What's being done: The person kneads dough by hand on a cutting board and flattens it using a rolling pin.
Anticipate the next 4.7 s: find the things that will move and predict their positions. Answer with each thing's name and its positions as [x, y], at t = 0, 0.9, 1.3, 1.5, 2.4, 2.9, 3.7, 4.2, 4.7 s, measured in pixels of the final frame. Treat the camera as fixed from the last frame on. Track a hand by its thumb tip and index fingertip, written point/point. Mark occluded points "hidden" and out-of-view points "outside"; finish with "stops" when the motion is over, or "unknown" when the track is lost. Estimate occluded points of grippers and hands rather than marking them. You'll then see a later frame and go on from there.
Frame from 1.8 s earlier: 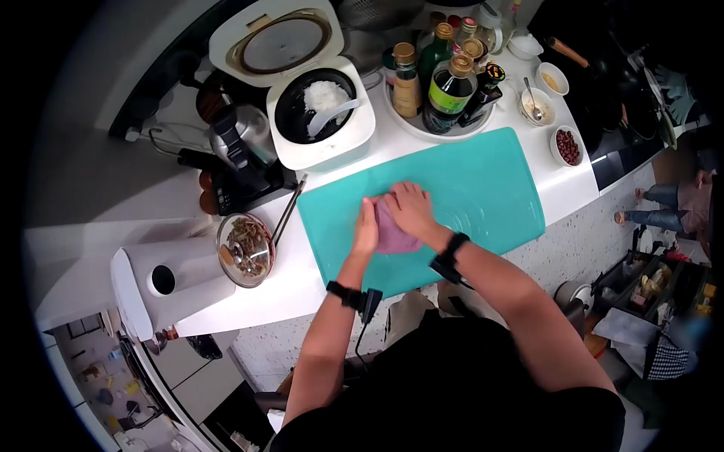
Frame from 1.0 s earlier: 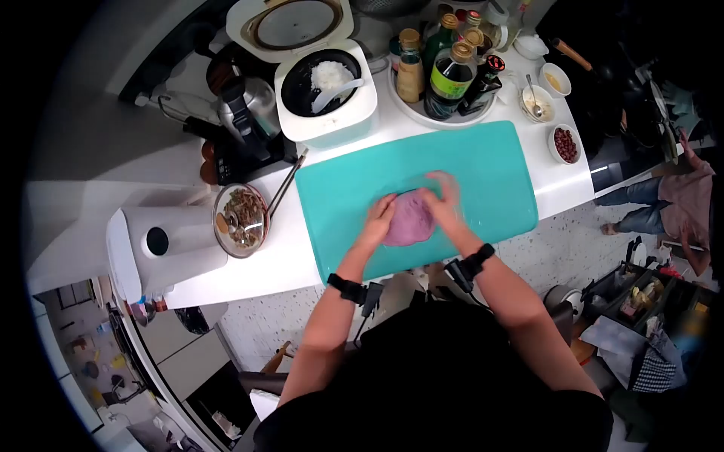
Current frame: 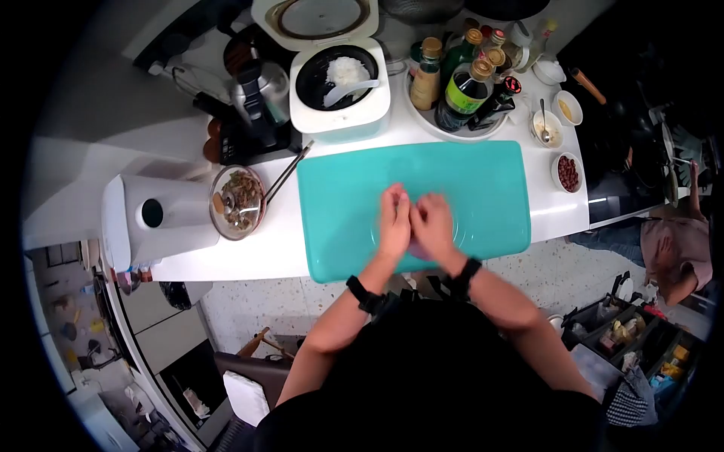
pink dough: [416, 236] [432, 226] [439, 222] [435, 215] [416, 222] [421, 226] [421, 233] [420, 229] [438, 200]
left hand: [405, 197]/[403, 188] [421, 208]/[419, 202] [424, 179]/[422, 169] [425, 194]/[419, 182] [388, 176]/[386, 173] [425, 242]/[418, 221] [416, 210]/[415, 208] [421, 184]/[411, 180] [430, 243]/[468, 219]
right hand: [410, 212]/[416, 210] [427, 219]/[429, 220] [423, 188]/[428, 185] [461, 156]/[454, 158] [396, 187]/[402, 188] [447, 216]/[440, 218] [432, 218]/[434, 221] [419, 188]/[425, 180] [477, 232]/[477, 195]

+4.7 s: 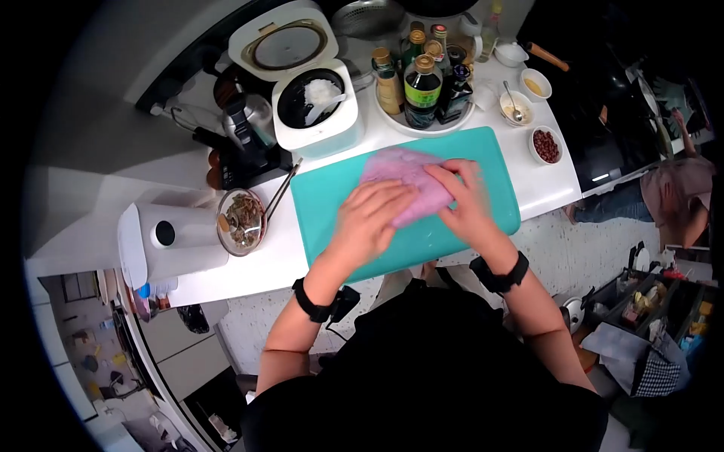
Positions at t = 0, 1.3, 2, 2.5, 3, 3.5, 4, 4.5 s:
pink dough: [407, 186] [402, 209] stops
wooden rolling pin: hidden [129, 283] [129, 283] [129, 283] [126, 281] [114, 305] [159, 351] [149, 336]
left hand: [393, 218]/[416, 187] [261, 372]/[249, 370] [177, 374]/[168, 372] [133, 329]/[125, 326] [127, 292]/[125, 292] [122, 309]/[120, 309] [158, 359]/[153, 347] [111, 272]/[114, 270]
right hand: [440, 203]/[426, 167] [353, 225]/[347, 195] [161, 342]/[154, 340] [136, 325]/[131, 322] [132, 328]/[131, 329] [146, 349]/[146, 348] [146, 359]/[146, 350] [137, 336]/[141, 336]

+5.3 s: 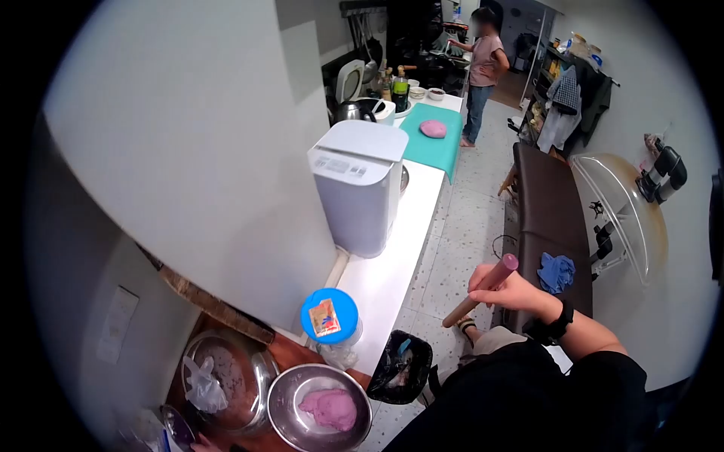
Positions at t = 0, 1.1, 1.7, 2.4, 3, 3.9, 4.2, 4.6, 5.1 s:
pink dough: [433, 129] [433, 129] [433, 129] [433, 129] [433, 129] [432, 141] [431, 148] stops
wooden rolling pin: [480, 290] [537, 172] [523, 117] [508, 92] [493, 90] [436, 113] [437, 115] [437, 118] [424, 125]
small steel bowl of purple paste: [179, 427] [483, 164] [475, 106] [461, 90] [452, 91] stops
left hand: [193, 425]/[188, 426] [474, 164]/[473, 163] [470, 107]/[470, 108] [461, 91]/[462, 92] [459, 96]/[459, 96] [432, 122]/[421, 128] [433, 128]/[422, 134] [428, 117]/[418, 115] [413, 124]/[401, 124]
right hand: [472, 298]/[474, 295] [534, 170]/[533, 171] [520, 115]/[522, 117] [505, 91]/[507, 92] [490, 89]/[491, 90] [441, 112]/[436, 109] [445, 113]/[441, 110] [443, 121]/[434, 119] [421, 118]/[417, 118]

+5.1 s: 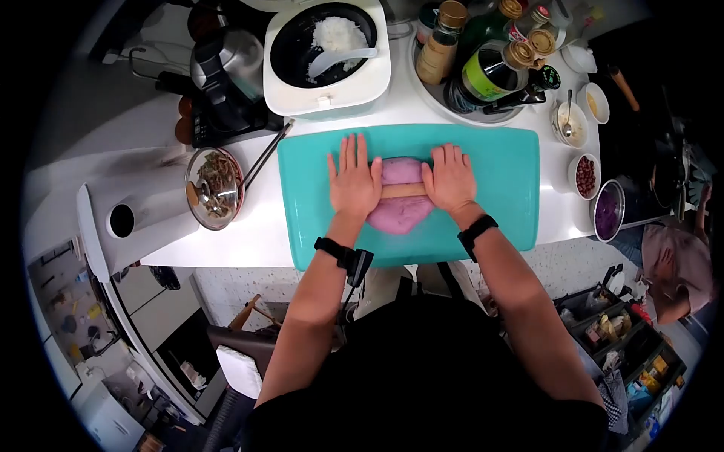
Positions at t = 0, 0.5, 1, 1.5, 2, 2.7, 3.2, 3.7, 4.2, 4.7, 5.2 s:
pink dough: [398, 197] [398, 197] [398, 200] [386, 211] [389, 208] [404, 206] stops
wooden rolling pin: [403, 190] [407, 182] [410, 214] [416, 271] [509, 224] [462, 220] [386, 232] [387, 256] [497, 191] [487, 222] [465, 240]
left hand: [376, 165]/[359, 139] [382, 161]/[360, 132] [411, 199]/[390, 167] [393, 213]/[379, 203] [417, 258]/[403, 230] [477, 238]/[474, 204] [405, 242]/[393, 227] [404, 271]/[388, 255] [492, 240]/[481, 212] [455, 280]/[446, 271] [429, 303]/[426, 290]
right hand: [425, 173]/[435, 160] [428, 159]/[440, 134] [445, 225]/[447, 212] [469, 278]/[463, 269] [511, 277]/[513, 277] [494, 271]/[494, 267] [602, 107]/[598, 104] [582, 89]/[578, 93] [582, 132]/[584, 139] [500, 180]/[499, 191] [477, 198]/[476, 208]

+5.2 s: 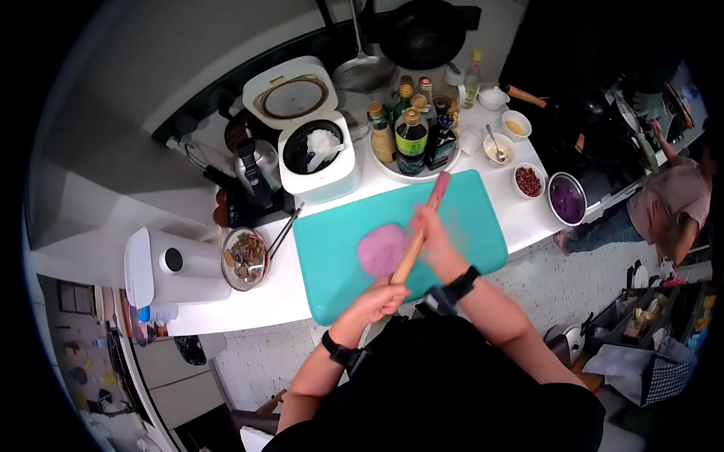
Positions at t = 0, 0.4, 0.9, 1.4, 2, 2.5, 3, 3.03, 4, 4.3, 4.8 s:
wooden rolling pin: [419, 236] [383, 227] [389, 264] [386, 247] [384, 241] [390, 250] [391, 249] [392, 249] [434, 256] [400, 256] [393, 241]
left hand: [408, 290]/[405, 284] [384, 278]/[374, 268] [369, 264]/[356, 248] [367, 236]/[359, 220] [368, 230]/[353, 215] [375, 248]/[358, 231] [383, 242]/[366, 223] [384, 243]/[366, 224] [363, 255]/[346, 246] [380, 261]/[365, 242] [373, 233]/[357, 217]
right hand: [416, 207]/[420, 215] [395, 243]/[405, 239] [384, 274]/[377, 248] [396, 248]/[396, 222] [393, 236]/[397, 206] [400, 256]/[404, 226] [405, 257]/[410, 230] [408, 261]/[412, 234] [463, 264]/[471, 252] [417, 261]/[419, 241] [407, 229]/[414, 207]

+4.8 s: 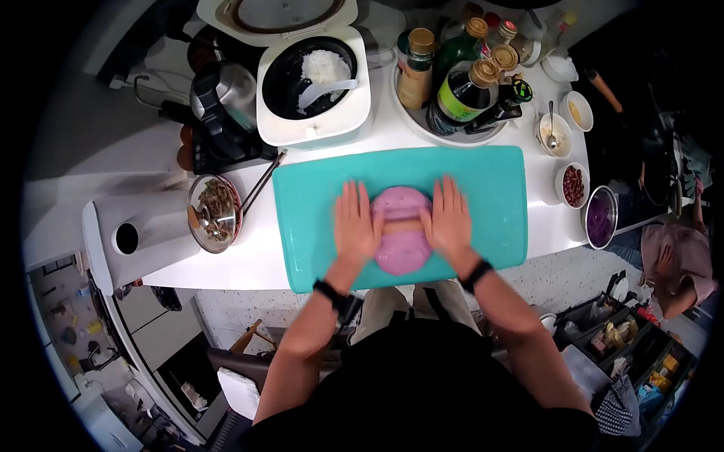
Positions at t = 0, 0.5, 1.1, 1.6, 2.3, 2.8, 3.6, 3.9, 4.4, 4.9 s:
pink dough: [402, 229] [402, 229] [403, 230] [431, 274] [395, 231] stops
wooden rolling pin: [403, 226] [407, 214] [426, 288] [531, 269] [400, 264] [397, 247] [397, 231] [400, 236] [400, 233] [337, 233]
left hand: [378, 211]/[359, 184] [388, 196]/[370, 168] [417, 218]/[407, 182] [434, 290]/[429, 265] [370, 251]/[357, 225] [373, 227]/[356, 199] [377, 218]/[361, 188] [380, 229]/[362, 197] [389, 227]/[376, 196] [325, 265]/[319, 250]
right hand: [423, 212]/[439, 184] [427, 198]/[446, 169] [460, 283]/[460, 277] [526, 306]/[532, 300] [420, 267]/[434, 241] [418, 241]/[436, 210] [420, 224]/[437, 194] [419, 235]/[435, 203] [421, 226]/[434, 195] [395, 235]/[412, 199]

